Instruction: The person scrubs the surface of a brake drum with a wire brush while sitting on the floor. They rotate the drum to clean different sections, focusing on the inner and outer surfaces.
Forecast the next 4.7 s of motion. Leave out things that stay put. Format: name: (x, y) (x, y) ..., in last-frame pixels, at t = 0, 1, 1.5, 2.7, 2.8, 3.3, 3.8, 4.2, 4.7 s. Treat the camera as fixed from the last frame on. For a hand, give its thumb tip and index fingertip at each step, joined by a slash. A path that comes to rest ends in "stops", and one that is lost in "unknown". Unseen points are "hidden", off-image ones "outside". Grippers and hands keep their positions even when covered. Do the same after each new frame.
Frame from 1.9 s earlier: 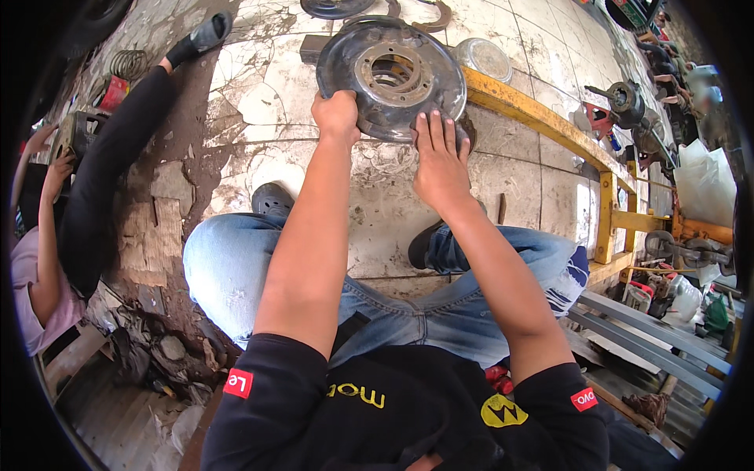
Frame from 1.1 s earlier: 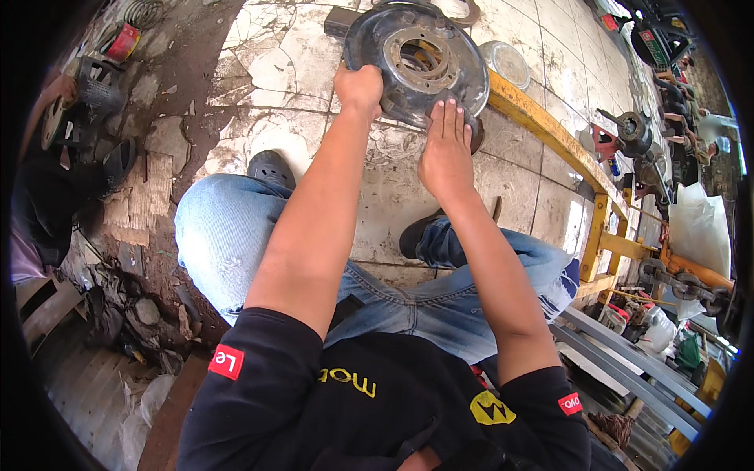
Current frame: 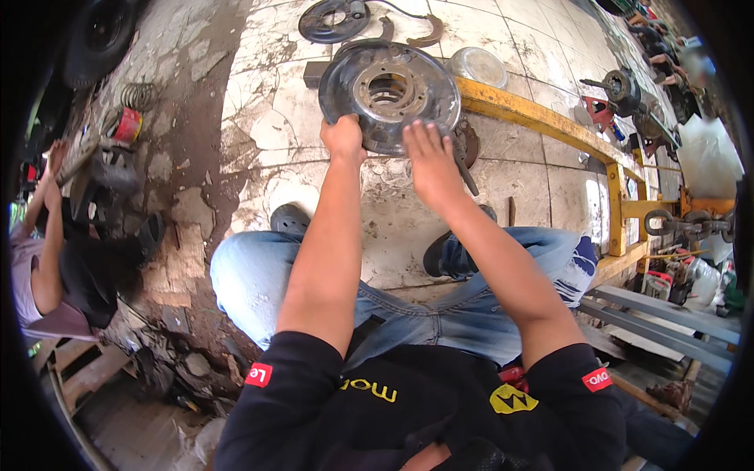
small dark piece of sandpaper: (429, 133) (490, 112) hidden hidden (494, 102) (448, 135) (431, 149) (431, 135) (426, 152)
right hand: (421, 159)/(409, 129) (481, 136)/(459, 104) (422, 158)/(389, 135) (470, 146)/(444, 118) (484, 140)/(471, 102) (451, 170)/(432, 128) (425, 172)/(421, 139) (424, 167)/(420, 132) (422, 172)/(418, 138)

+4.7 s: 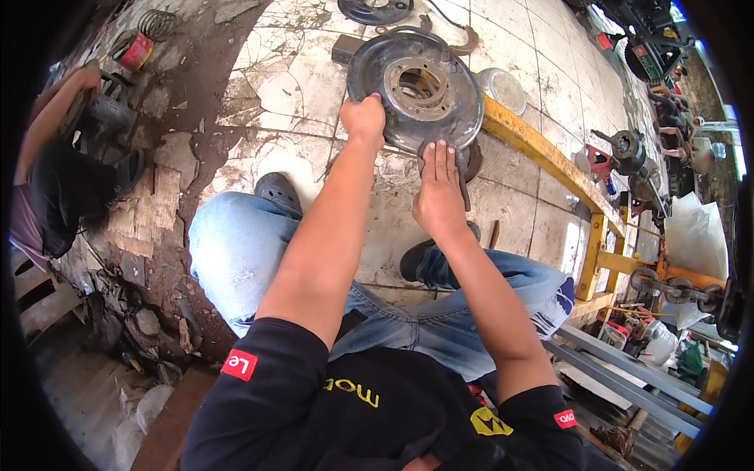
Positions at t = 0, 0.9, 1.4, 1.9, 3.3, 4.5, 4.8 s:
small dark piece of sandpaper: (438, 157) (433, 150) (435, 155) (437, 145) (431, 143) stops
right hand: (429, 175)/(435, 141) (422, 176)/(428, 140) (424, 175)/(430, 142) (425, 178)/(431, 137) (420, 172)/(424, 129) (419, 167)/(423, 128) (420, 161)/(420, 123)

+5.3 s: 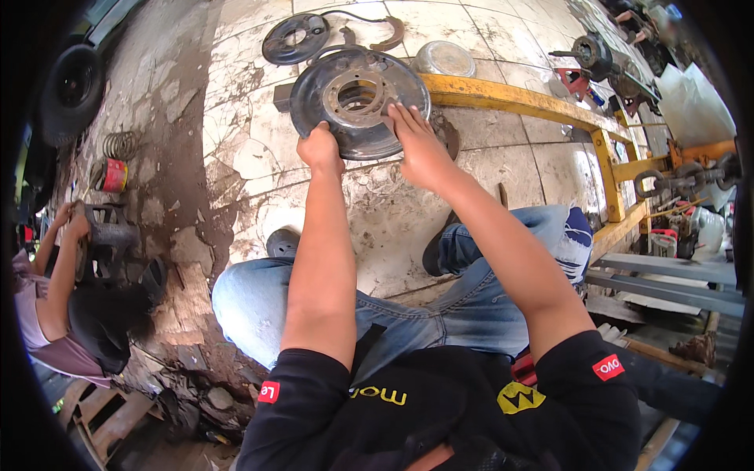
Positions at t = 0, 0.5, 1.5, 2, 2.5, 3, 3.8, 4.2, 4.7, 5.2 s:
small dark piece of sandpaper: (403, 119) (392, 148) (407, 135) (398, 146) (391, 152) (389, 141) (398, 146) (405, 140) (403, 138) (404, 154)
right hand: (409, 155)/(389, 112) (394, 172)/(376, 136) (406, 169)/(388, 124) (398, 174)/(383, 132) (393, 179)/(379, 142) (398, 178)/(379, 134) (398, 177)/(388, 134) (411, 163)/(392, 124) (404, 168)/(389, 127) (403, 178)/(391, 137)

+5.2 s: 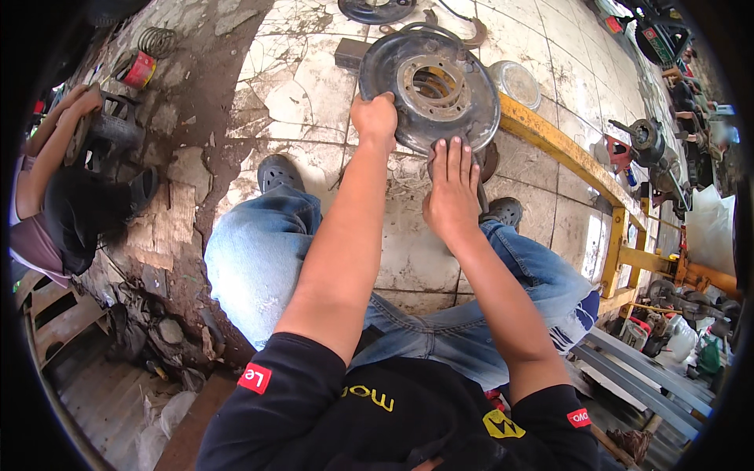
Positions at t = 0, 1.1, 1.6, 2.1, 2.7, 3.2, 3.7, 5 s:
small dark piece of sandpaper: (450, 160) (439, 154) (436, 145) (431, 155) (433, 159) (430, 151) (459, 141) (432, 143)
right hand: (439, 183)/(445, 138) (429, 183)/(437, 138) (424, 179)/(431, 130) (425, 185)/(430, 140) (426, 181)/(429, 139) (425, 184)/(425, 135) (452, 175)/(444, 126) (426, 174)/(428, 132)

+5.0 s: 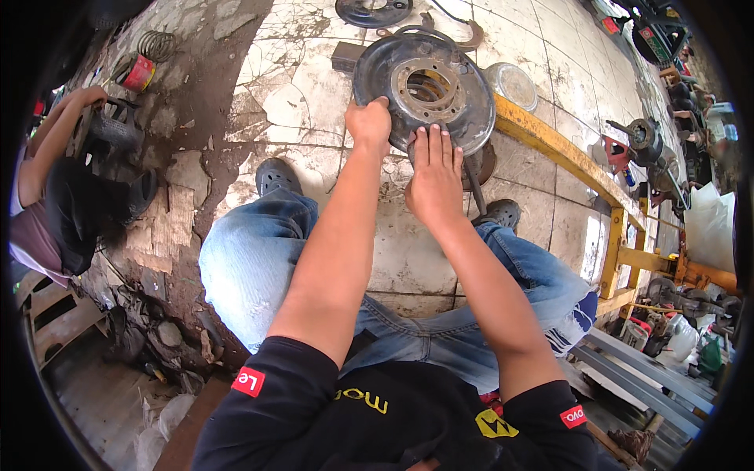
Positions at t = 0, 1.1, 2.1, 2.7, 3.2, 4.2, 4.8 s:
small dark piece of sandpaper: (430, 146) (431, 166) (428, 159) (435, 160) (431, 165) (445, 143) (460, 147)
right hand: (424, 177)/(426, 134) (425, 187)/(429, 145) (422, 183)/(424, 140) (428, 182)/(434, 140) (430, 179)/(436, 142) (450, 164)/(436, 128) (474, 169)/(461, 121)

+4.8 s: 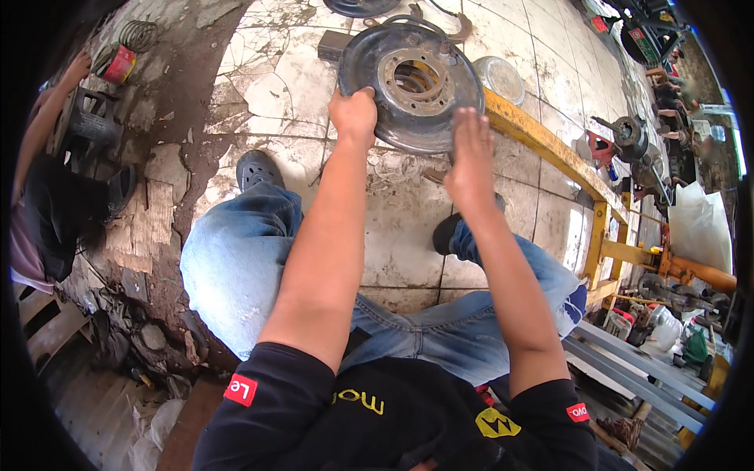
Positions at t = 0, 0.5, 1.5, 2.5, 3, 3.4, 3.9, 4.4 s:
small dark piece of sandpaper: (450, 140) (463, 144) (441, 146) (461, 127) (447, 150) (435, 149) (420, 146) hidden
right hand: (464, 162)/(452, 114) (454, 170)/(447, 126) (435, 164)/(433, 125) (453, 151)/(453, 106) (445, 168)/(444, 128) (433, 163)/(420, 122) (435, 163)/(411, 125) (450, 166)/(430, 124)

